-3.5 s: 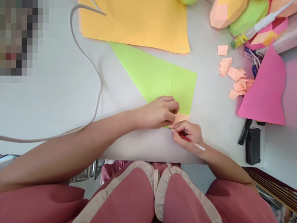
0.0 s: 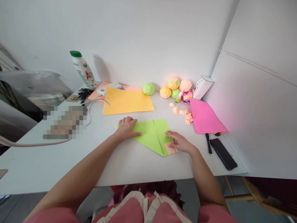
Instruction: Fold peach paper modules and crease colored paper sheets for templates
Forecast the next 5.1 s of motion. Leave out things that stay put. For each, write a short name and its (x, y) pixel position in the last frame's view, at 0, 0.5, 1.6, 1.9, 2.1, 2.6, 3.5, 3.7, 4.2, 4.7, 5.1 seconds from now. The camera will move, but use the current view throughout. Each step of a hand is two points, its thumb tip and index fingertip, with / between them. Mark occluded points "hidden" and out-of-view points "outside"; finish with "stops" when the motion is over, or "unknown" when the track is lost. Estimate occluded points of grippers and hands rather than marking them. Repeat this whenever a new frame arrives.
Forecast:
lime green paper sheet: (148, 134) (147, 138) (148, 144) (148, 144) (154, 151) (158, 155) (157, 149) stops
small peach paper template: (171, 148) (174, 149) (177, 149) (177, 149) (175, 146) (143, 134) (140, 134) (140, 134) (140, 134) (137, 133) (137, 132)
red pen with clear end: (175, 144) (178, 145) (183, 143) (183, 144) (185, 141) (149, 133) (148, 142) stops
left hand: (141, 133)/(137, 122) (127, 140)/(129, 142) (142, 153)/(141, 133) (142, 152)/(140, 133) (145, 159)/(146, 137) (146, 154)/(142, 144) (144, 155)/(142, 139) (144, 154)/(141, 138) (144, 155)/(141, 138) (130, 132)/(133, 135) (131, 132)/(132, 135)
right hand: (170, 145)/(165, 138) (172, 146)/(168, 139) (178, 146)/(177, 142) (178, 146)/(178, 145) (176, 142)/(178, 141) (145, 135)/(144, 134) (145, 138)/(139, 136) stops

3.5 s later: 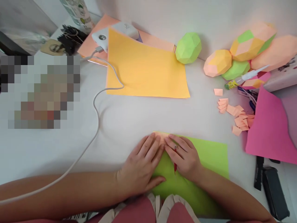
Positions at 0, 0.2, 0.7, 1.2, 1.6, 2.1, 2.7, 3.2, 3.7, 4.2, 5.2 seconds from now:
left hand: (165, 179)/(163, 146) (166, 179)/(164, 146) (166, 179)/(163, 146) (150, 141)/(154, 146) (152, 141)/(152, 146) (152, 141)/(153, 147) (152, 141)/(152, 147) (151, 147)/(149, 150) (151, 145)/(149, 150) (150, 146)/(148, 149) (152, 139)/(151, 143)

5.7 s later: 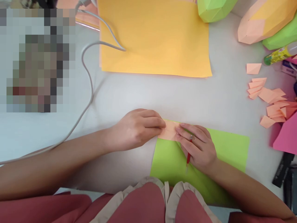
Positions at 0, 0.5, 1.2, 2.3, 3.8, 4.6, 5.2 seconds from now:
red pen with clear end: (189, 155) (189, 156) (189, 156) (194, 155) (209, 137) stops
left hand: (161, 130)/(159, 135) (161, 134)/(159, 136) (159, 142)/(163, 137) (164, 136)/(167, 138) (166, 139)/(173, 137) stops
right hand: (180, 139)/(175, 138) (181, 139)/(175, 139) (180, 139)/(175, 139) (184, 138)/(178, 139) (190, 127)/(189, 131) stops

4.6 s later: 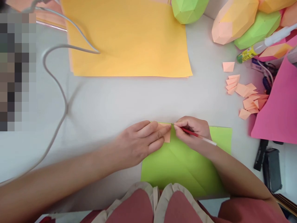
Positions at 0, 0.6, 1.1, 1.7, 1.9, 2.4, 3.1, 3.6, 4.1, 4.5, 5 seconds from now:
lime green paper sheet: (186, 162) (186, 162) (186, 162) (186, 162) (186, 162) (186, 162) (190, 169) (194, 171) (196, 171) (194, 163) (192, 159)
small peach paper template: (161, 132) (161, 132) (161, 132) (161, 132) (161, 131) (159, 131) (159, 133) (174, 138) (175, 134) (179, 131) (181, 132)
red pen with clear end: (194, 134) (194, 135) (194, 135) (195, 144) (182, 152) (182, 153) (187, 153) (194, 158) (193, 155) (199, 151) (200, 150)
left hand: (154, 142)/(161, 138) (152, 142)/(161, 138) (152, 142)/(160, 139) (152, 140)/(159, 138) (152, 146)/(159, 139) (150, 153)/(159, 139) (139, 137)/(145, 139) (154, 149)/(163, 144) (170, 146)/(171, 140) (173, 152)/(183, 140) (179, 157)/(184, 141)
right hand: (176, 127)/(176, 131) (176, 127)/(176, 131) (176, 126)/(176, 131) (177, 135)/(171, 134) (174, 143)/(162, 143) (174, 142)/(164, 139) (173, 141)/(167, 142) (187, 151)/(181, 146) (189, 149)/(180, 143) (192, 145)/(186, 141) (192, 145)/(188, 142)

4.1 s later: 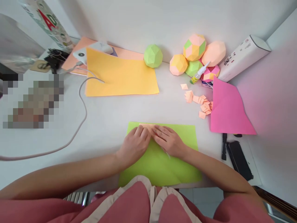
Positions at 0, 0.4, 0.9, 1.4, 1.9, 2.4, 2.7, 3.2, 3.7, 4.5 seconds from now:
lime green paper sheet: (161, 153) (160, 145) (158, 141) stops
small peach paper template: (148, 129) (152, 128) (154, 129) stops
red pen with clear end: (161, 144) (165, 139) stops
left hand: (143, 136)/(146, 135) (147, 143)/(155, 134) (152, 147)/(156, 135) (153, 148)/(156, 135) (153, 147)/(156, 134) (153, 148)/(155, 134) (153, 148)/(155, 135) (145, 137)/(151, 132) (148, 141)/(155, 135) (148, 143)/(156, 135)
right hand: (158, 139)/(151, 135) (161, 136)/(157, 134) (162, 137)/(159, 135) (162, 137)/(158, 136) (162, 137)/(158, 136) (162, 137)/(158, 136) (162, 137)/(158, 136) (162, 135)/(158, 134) stops

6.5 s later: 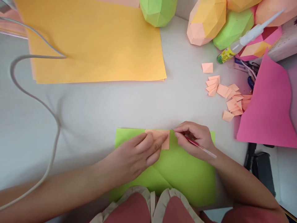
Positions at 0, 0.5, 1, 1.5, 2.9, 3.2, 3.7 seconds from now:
lime green paper sheet: (164, 166) (164, 166) (164, 166) (164, 166) (171, 155) (171, 149) (166, 144)
small peach paper template: (158, 139) (158, 139) (158, 139) (158, 139) (151, 146) (140, 155) (136, 150)
red pen with clear end: (194, 143) (192, 143) (192, 143) (192, 142) (184, 164) (183, 151) (157, 155)
left hand: (144, 159)/(159, 147) (145, 160)/(159, 147) (145, 159)/(160, 147) (146, 159)/(159, 148) (139, 165)/(152, 150) (125, 165)/(142, 156) (114, 148)/(129, 144)
right hand: (177, 133)/(177, 137) (175, 134)/(178, 139) (175, 133)/(179, 139) (175, 134)/(179, 140) (176, 159)/(177, 144) (175, 146)/(175, 134) (144, 147)/(144, 141)

